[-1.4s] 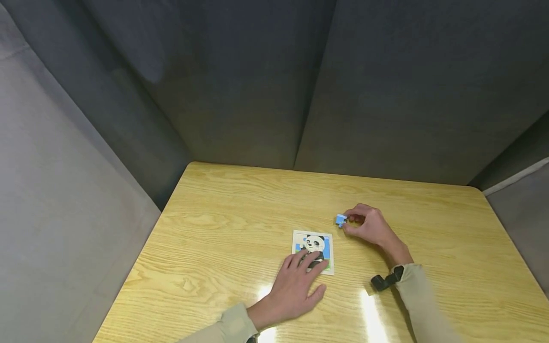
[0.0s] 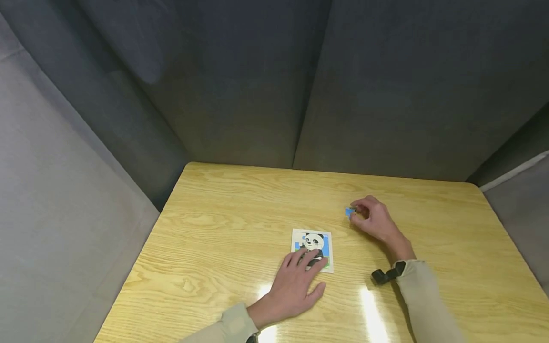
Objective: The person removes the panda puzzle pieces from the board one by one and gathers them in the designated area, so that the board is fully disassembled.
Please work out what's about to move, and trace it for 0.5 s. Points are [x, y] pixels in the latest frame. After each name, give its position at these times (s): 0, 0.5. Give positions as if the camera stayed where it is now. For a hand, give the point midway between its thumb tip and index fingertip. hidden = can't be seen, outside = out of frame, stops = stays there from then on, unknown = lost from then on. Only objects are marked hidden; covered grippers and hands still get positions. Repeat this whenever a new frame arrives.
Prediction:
right hand: [357, 210] [339, 225]

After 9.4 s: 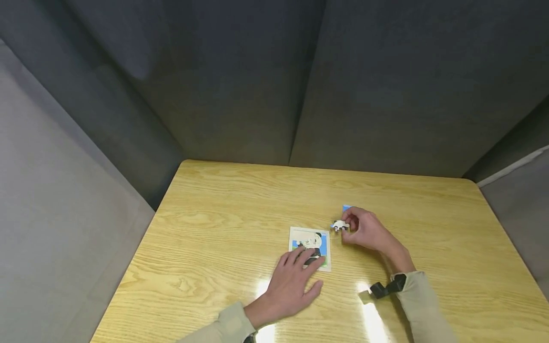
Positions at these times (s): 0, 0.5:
white panda face puzzle piece: [340, 226] [362, 213]
right hand: [349, 226] [370, 215]

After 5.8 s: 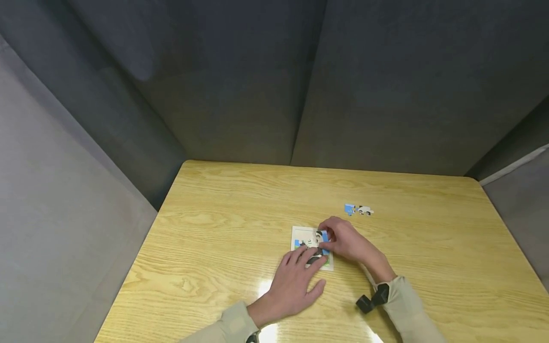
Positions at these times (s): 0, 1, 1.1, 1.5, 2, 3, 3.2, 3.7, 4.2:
blue corner puzzle piece with panda ear: [323, 236] [319, 238] [319, 239] [319, 239] [322, 237] [326, 231] [326, 231] [327, 233] [339, 227]
right hand: [325, 236] [327, 239] [327, 239] [328, 239] [332, 237] [334, 230] [334, 230] [335, 232] [347, 228]

